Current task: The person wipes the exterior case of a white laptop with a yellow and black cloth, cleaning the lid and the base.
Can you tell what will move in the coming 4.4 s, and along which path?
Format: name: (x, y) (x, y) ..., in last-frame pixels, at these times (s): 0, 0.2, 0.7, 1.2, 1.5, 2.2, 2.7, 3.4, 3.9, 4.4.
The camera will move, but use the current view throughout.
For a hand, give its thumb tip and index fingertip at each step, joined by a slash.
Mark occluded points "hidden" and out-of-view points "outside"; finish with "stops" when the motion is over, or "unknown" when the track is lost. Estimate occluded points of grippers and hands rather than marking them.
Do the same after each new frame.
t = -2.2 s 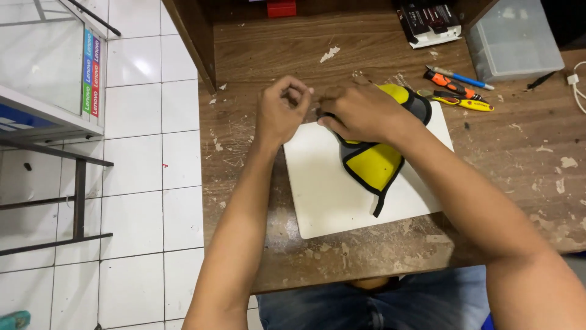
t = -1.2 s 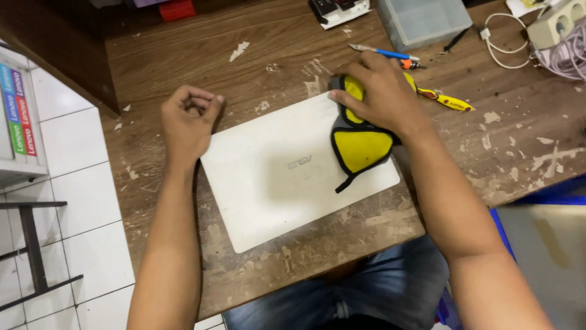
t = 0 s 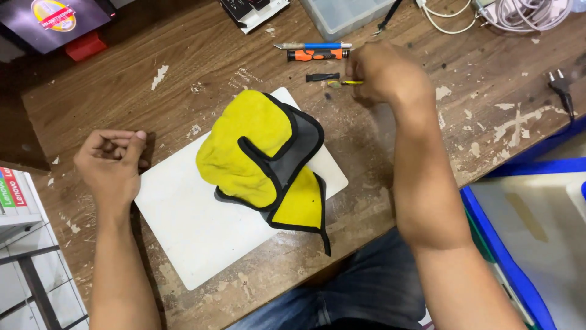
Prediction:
yellow-handled brush: (359, 82) (356, 91) (339, 100) (320, 110) stops
left hand: (141, 131)/(134, 137) (141, 131)/(135, 137) (140, 132)/(133, 136) (139, 132)/(133, 139) (194, 147)/(187, 151) (195, 151)/(189, 154) (195, 151)/(189, 155) (195, 151)/(191, 155) (182, 147)/(181, 149) (189, 149)/(186, 150)
right hand: (364, 96)/(352, 80) (362, 100)/(355, 94) (300, 81)/(299, 70) (299, 78)/(293, 77) (294, 75)/(295, 75) (293, 59)/(287, 55) (315, 152)/(318, 144) (228, 131)/(235, 127) (228, 141)/(234, 134) (226, 169)/(208, 158)

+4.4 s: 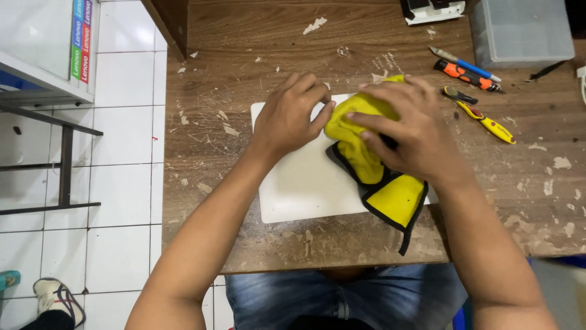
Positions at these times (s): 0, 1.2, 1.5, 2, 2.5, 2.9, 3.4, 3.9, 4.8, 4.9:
yellow and black cloth: (383, 151) (415, 139) (454, 135) (466, 159) (310, 177) (352, 191) (529, 202) (382, 192) (469, 193) (503, 196)
white ASUS laptop: (343, 154) (351, 150) (362, 149) (375, 165) (404, 186) (397, 194) (404, 190) (399, 189) (392, 184) (397, 184)
left hand: (332, 103)/(325, 103) (284, 73)/(266, 84) (282, 60)/(272, 80) (265, 85)/(269, 98) (245, 131)/(264, 127) (259, 145)/(268, 140) (266, 140)/(264, 142) (247, 154)/(265, 138) (263, 138)/(261, 136) (264, 138)/(261, 137)
right hand: (360, 137)/(353, 119) (428, 98)/(436, 85) (474, 95)/(477, 73) (471, 120)/(466, 98) (288, 155)/(292, 127) (346, 171)/(343, 140) (534, 182)/(521, 139) (380, 161)/(380, 134) (483, 169)/(477, 138) (520, 173)/(513, 141)

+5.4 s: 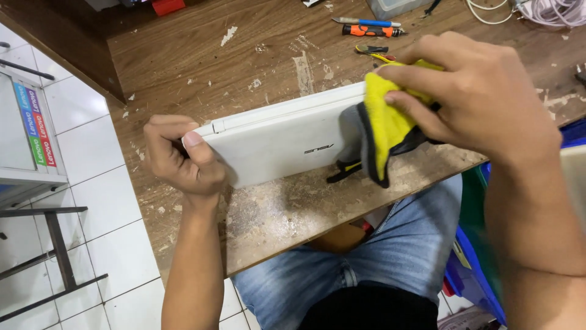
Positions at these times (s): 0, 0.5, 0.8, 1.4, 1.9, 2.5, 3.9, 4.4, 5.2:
yellow and black cloth: (396, 119) (240, 163) (256, 157) (422, 112) (347, 131) (244, 160) (294, 143) (227, 163) (428, 106)
white ASUS laptop: (316, 133) (320, 131) (313, 132) (314, 135) (305, 137) (308, 135) (310, 132) stops
left hand: (188, 133)/(192, 136) (172, 141)/(192, 136) (177, 145)/(192, 135) (188, 135)/(197, 134) (177, 151)/(197, 133) (169, 157)/(195, 134) (173, 151)/(195, 131) (168, 156)/(196, 133) (188, 136)/(194, 128)
right hand: (386, 91)/(384, 73) (223, 137)/(212, 117) (239, 137)/(223, 109) (422, 87)/(406, 60) (346, 111)/(336, 85) (233, 139)/(216, 120) (287, 121)/(280, 98) (212, 145)/(202, 120) (422, 85)/(406, 52)

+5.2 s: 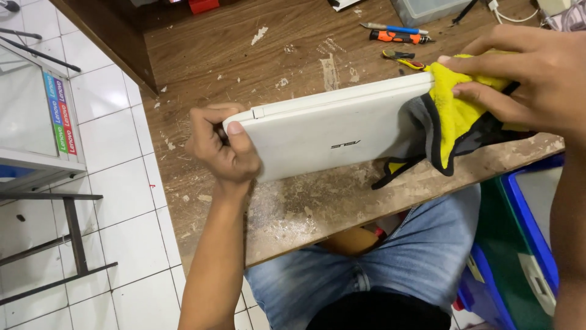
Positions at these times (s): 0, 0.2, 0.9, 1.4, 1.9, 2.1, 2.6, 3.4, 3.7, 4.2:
yellow and black cloth: (460, 110) (403, 125) (303, 148) (465, 112) (400, 124) (332, 139) (311, 147) (430, 143) (411, 162) (403, 152)
left hand: (232, 123)/(234, 117) (230, 127)/(234, 122) (221, 134)/(235, 124) (227, 128)/(236, 121) (223, 129)/(233, 118) (220, 133)/(230, 122) (219, 133)/(231, 124) (230, 120)/(232, 122) (230, 118)/(227, 118) (252, 117)/(225, 116)
right hand: (455, 89)/(442, 56) (398, 104)/(384, 77) (297, 128)/(285, 102) (462, 90)/(449, 55) (399, 100)/(397, 74) (325, 116)/(330, 94) (307, 124)/(303, 100) (454, 98)/(456, 87) (435, 128)/(432, 130) (441, 126)/(436, 120)

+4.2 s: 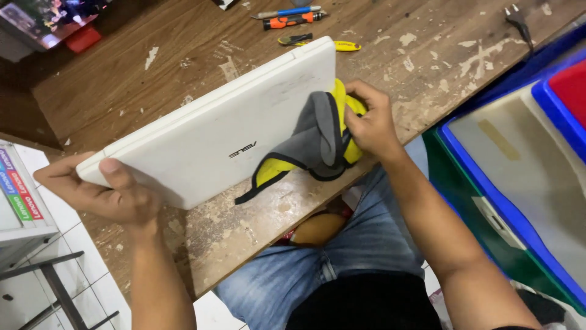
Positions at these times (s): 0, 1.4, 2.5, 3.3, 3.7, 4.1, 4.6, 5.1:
yellow and black cloth: (316, 138) (286, 108) (207, 148) (327, 92) (320, 139) (325, 138) (245, 130) (125, 200)
white ASUS laptop: (233, 130) (223, 136) (201, 146) (224, 138) (234, 130) (232, 133) (224, 141) (217, 137)
left hand: (103, 161)/(88, 164) (95, 188)/(117, 148) (71, 205)/(122, 149) (92, 181)/(122, 148) (84, 178)/(120, 149) (86, 173)/(117, 152) (92, 178)/(121, 154) (58, 208)/(112, 159)
right hand: (343, 102)/(337, 97) (275, 78)/(270, 66) (188, 128)/(177, 107) (348, 49)/(347, 49) (352, 85)/(352, 85) (352, 86)/(350, 79) (232, 89)/(232, 81) (83, 174)/(95, 155)

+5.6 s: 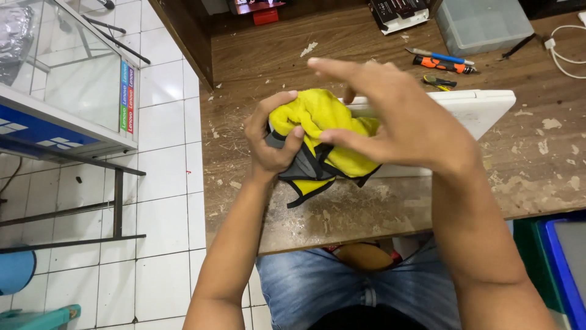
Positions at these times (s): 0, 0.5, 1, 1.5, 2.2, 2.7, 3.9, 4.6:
yellow and black cloth: (319, 138) (326, 142) (289, 153) (285, 177) (292, 153) (304, 179) (314, 178) (313, 179)
white ASUS laptop: (389, 133) (389, 137) (376, 140) (381, 141) (380, 139) (380, 137) (360, 126) (359, 127)
left hand: (300, 128)/(294, 98) (309, 126)/(293, 99) (251, 124)/(248, 127) (277, 143)/(271, 139) (255, 119)/(269, 115) (286, 157)/(296, 143) (305, 159)/(280, 159) (309, 164)/(281, 152)
right hand: (324, 137)/(313, 66) (360, 118)/(355, 93) (348, 129)/(356, 99) (345, 131)/(354, 99) (340, 131)/(356, 99) (340, 131)/(357, 96) (327, 92)/(338, 80) (330, 97)/(326, 74)

